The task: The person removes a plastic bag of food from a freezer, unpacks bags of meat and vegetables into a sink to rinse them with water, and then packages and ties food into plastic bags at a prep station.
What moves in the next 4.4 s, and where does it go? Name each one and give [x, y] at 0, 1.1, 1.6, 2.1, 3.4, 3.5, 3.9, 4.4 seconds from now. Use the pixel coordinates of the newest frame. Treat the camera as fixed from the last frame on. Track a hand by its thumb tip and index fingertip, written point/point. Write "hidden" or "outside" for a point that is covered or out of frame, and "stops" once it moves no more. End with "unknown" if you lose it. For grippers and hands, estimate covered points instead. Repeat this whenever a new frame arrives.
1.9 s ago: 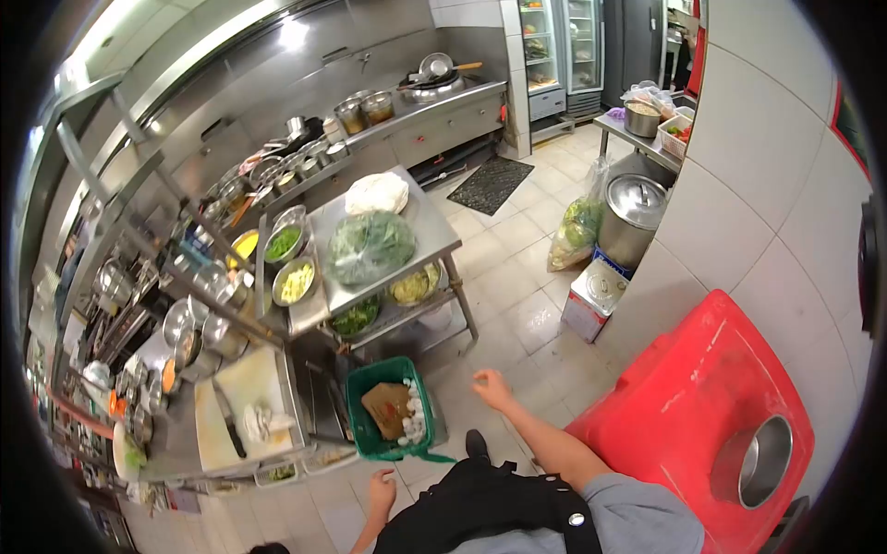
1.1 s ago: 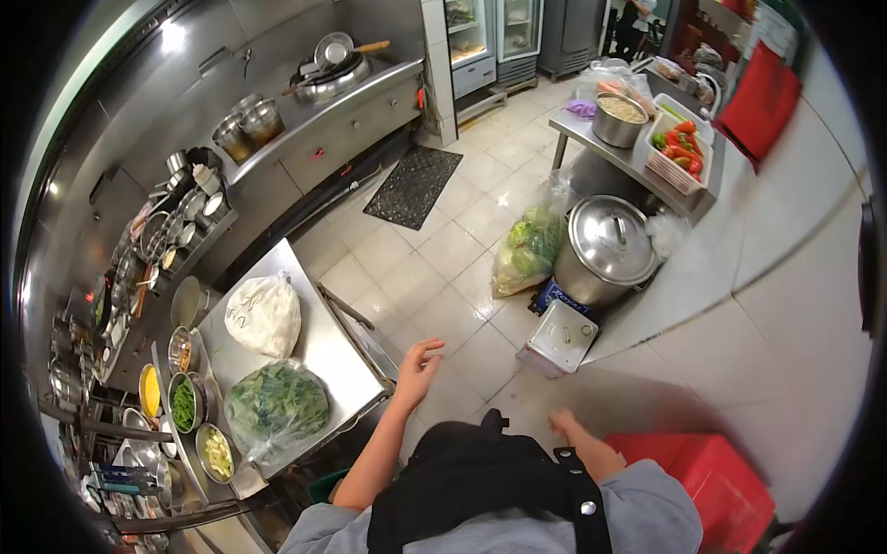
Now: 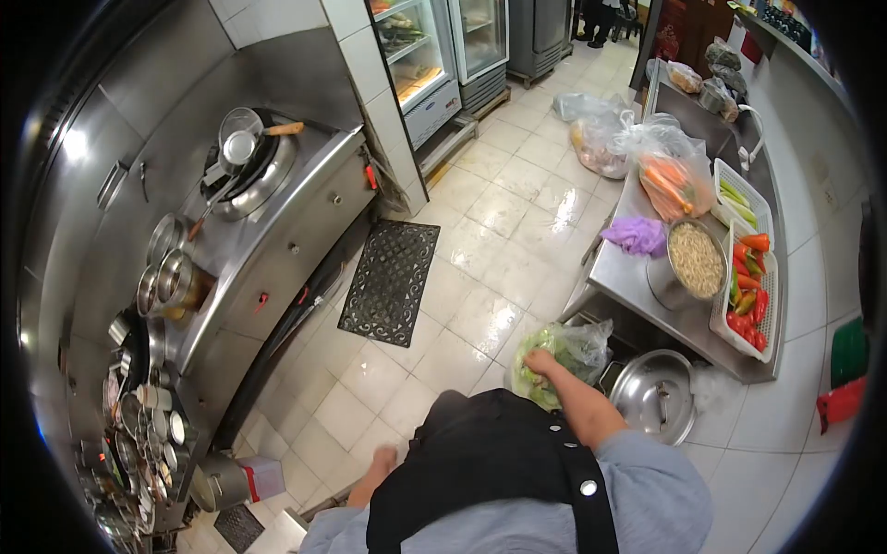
white faucet with tap handle: [748, 138] [748, 138] [748, 138] [748, 138] [748, 138] [748, 138] [754, 161] [746, 120]
left hand: [394, 442]/[392, 446] [435, 184]/[436, 189] [439, 145]/[435, 150] [556, 85]/[559, 85] [670, 69]/[672, 74] [681, 79]/[683, 83] [707, 106]/[709, 111] [719, 135]/[719, 139]
right hand: [522, 359]/[527, 363] [535, 148]/[537, 155] [621, 103]/[627, 105] [642, 95]/[648, 98] [735, 136]/[731, 148] [745, 146]/[741, 159] [746, 169]/[743, 173] [730, 132]/[730, 134]

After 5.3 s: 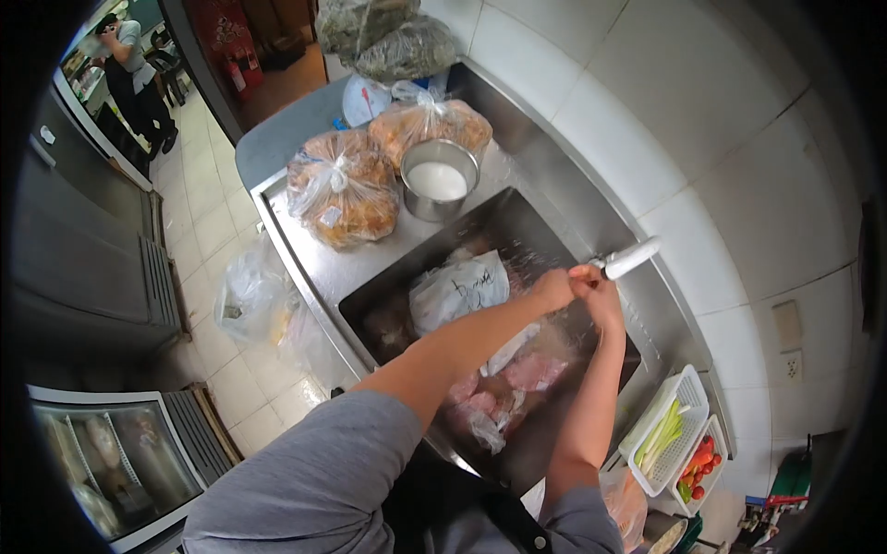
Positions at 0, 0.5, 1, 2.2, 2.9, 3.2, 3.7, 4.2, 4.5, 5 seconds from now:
white plastic bag of food with black writing: [460, 291] [460, 291] [460, 291] [460, 291] [461, 305] [452, 313] [469, 297] stops
left hand: [572, 288]/[568, 285] [568, 269]/[578, 276] [531, 265]/[545, 260] [311, 363]/[318, 352] [266, 512]/[266, 507] [238, 493]/[233, 488] [228, 443]/[224, 435] [275, 421]/[277, 418] [363, 482]/[368, 476] [435, 531]/[436, 527]
right hand: [578, 279]/[574, 277] [569, 277]/[561, 269] [531, 287]/[528, 268] [604, 261]/[589, 263] [418, 313]/[427, 311] [390, 348]/[392, 341] [380, 443]/[396, 420] outside outside outside

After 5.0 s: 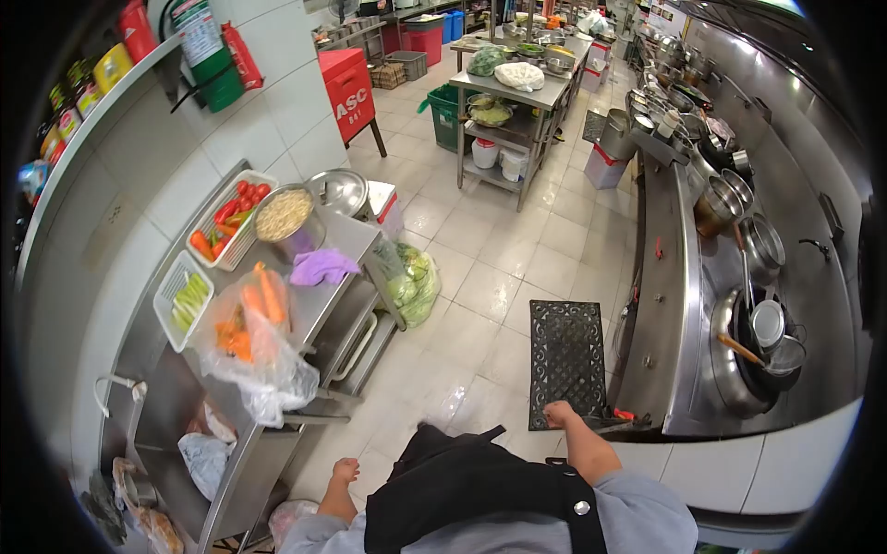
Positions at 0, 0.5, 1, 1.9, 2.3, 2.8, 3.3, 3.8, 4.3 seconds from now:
left hand: [357, 464]/[358, 461] [397, 336]/[397, 340] [427, 201]/[427, 202] [391, 136]/[390, 139] [382, 126]/[382, 129] [390, 84]/[391, 86] [378, 86]/[377, 89] [374, 74]/[372, 75] [410, 41]/[411, 43]
right hand: [543, 408]/[543, 410] [575, 367]/[573, 369] [551, 258]/[556, 260] [453, 122]/[455, 127] [406, 78]/[407, 80] [442, 101]/[444, 103] [436, 79]/[438, 80] [429, 61]/[429, 64] [450, 73]/[450, 74]

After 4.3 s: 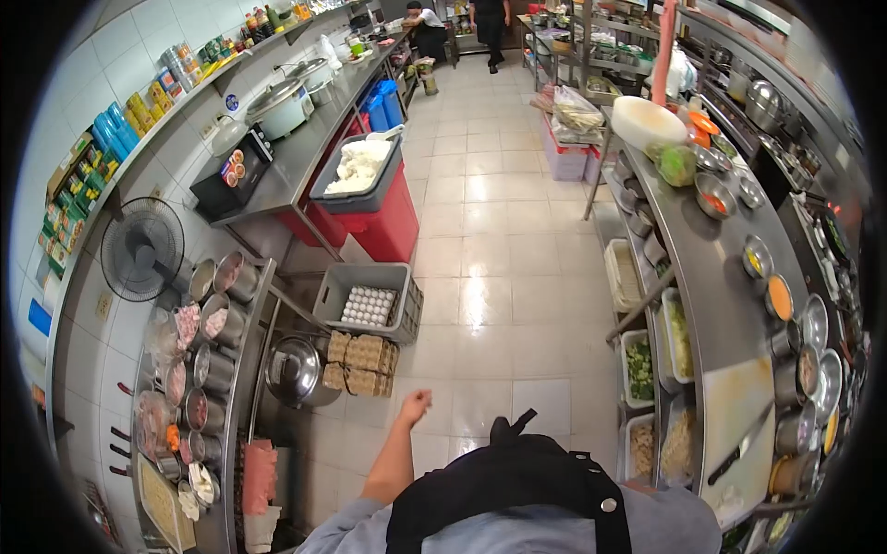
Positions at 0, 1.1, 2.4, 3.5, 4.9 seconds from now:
clear plastic bag: hidden hidden hidden [628, 81] [571, 80]
left hand: [427, 398]/[428, 395] [466, 171]/[467, 173] [579, 78]/[581, 80] [610, 76]/[609, 77] [571, 75]/[567, 78]
right hand: [615, 485]/[616, 489] [578, 300]/[578, 302] [611, 80]/[613, 83] [611, 92]/[611, 93] [640, 91]/[642, 92]

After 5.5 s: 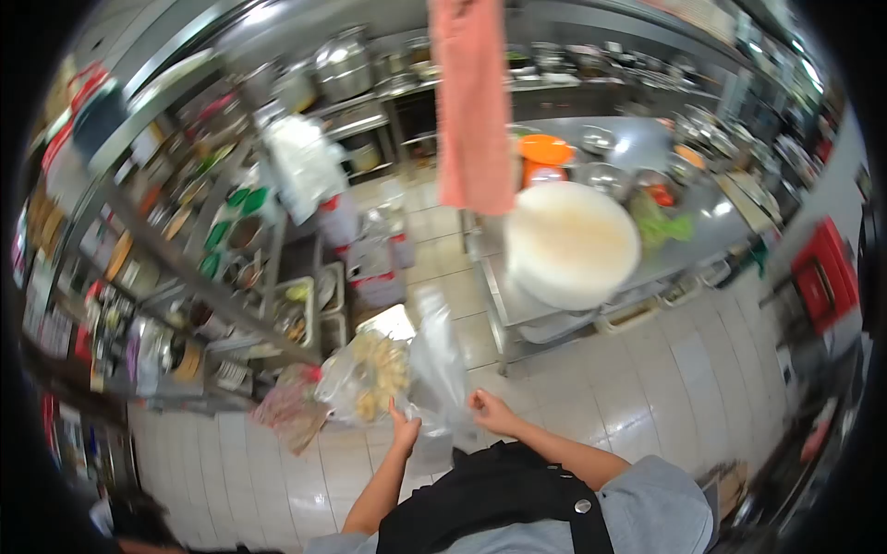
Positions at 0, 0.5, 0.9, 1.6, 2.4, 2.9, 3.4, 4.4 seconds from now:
clear plastic bag: [427, 422] [667, 390] [741, 333] [777, 316] [805, 270] [814, 267] [822, 264] [832, 293]
clear plastic bag with blue print: [441, 353] [678, 398] [762, 345] [786, 358] [805, 292] [823, 290] [833, 288] [843, 326]
left hand: [418, 411]/[400, 402] [677, 367]/[670, 368] [742, 363]/[741, 349] [790, 338]/[791, 335] [807, 283]/[805, 284] [824, 278]/[822, 281] [828, 287]/[830, 284] [835, 313]/[835, 310]
right hand: [477, 413]/[471, 405] [689, 447]/[700, 428] [763, 365]/[771, 349] [788, 385]/[786, 388] [813, 294]/[810, 295] [828, 315]/[829, 322] [835, 300]/[833, 301] [850, 334]/[848, 335]

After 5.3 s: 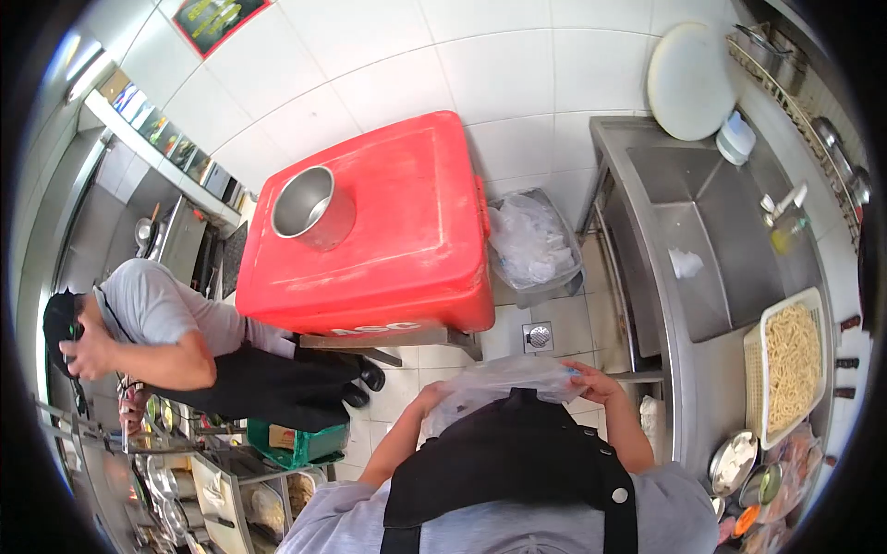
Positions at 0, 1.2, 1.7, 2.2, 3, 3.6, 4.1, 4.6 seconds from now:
clear plastic bag: hidden hidden hidden hidden [188, 266] [181, 276] [183, 231] [186, 223]
clear plastic bag with blue print: [504, 382] [351, 454] [290, 409] [240, 358] [211, 239] [194, 245] [201, 206] [193, 196]
left hand: [457, 394]/[455, 385] [317, 464]/[335, 463] [273, 426]/[288, 426] [230, 377]/[239, 376] [200, 243]/[201, 240] [186, 262]/[185, 260] [193, 216]/[195, 213] [190, 215]/[191, 211]
right hand: [573, 380]/[563, 363] [384, 416]/[373, 407] [301, 387]/[287, 375] [248, 334]/[243, 324] [225, 239]/[226, 232] [202, 230]/[203, 224] [208, 198]/[211, 191] [196, 182]/[195, 179]

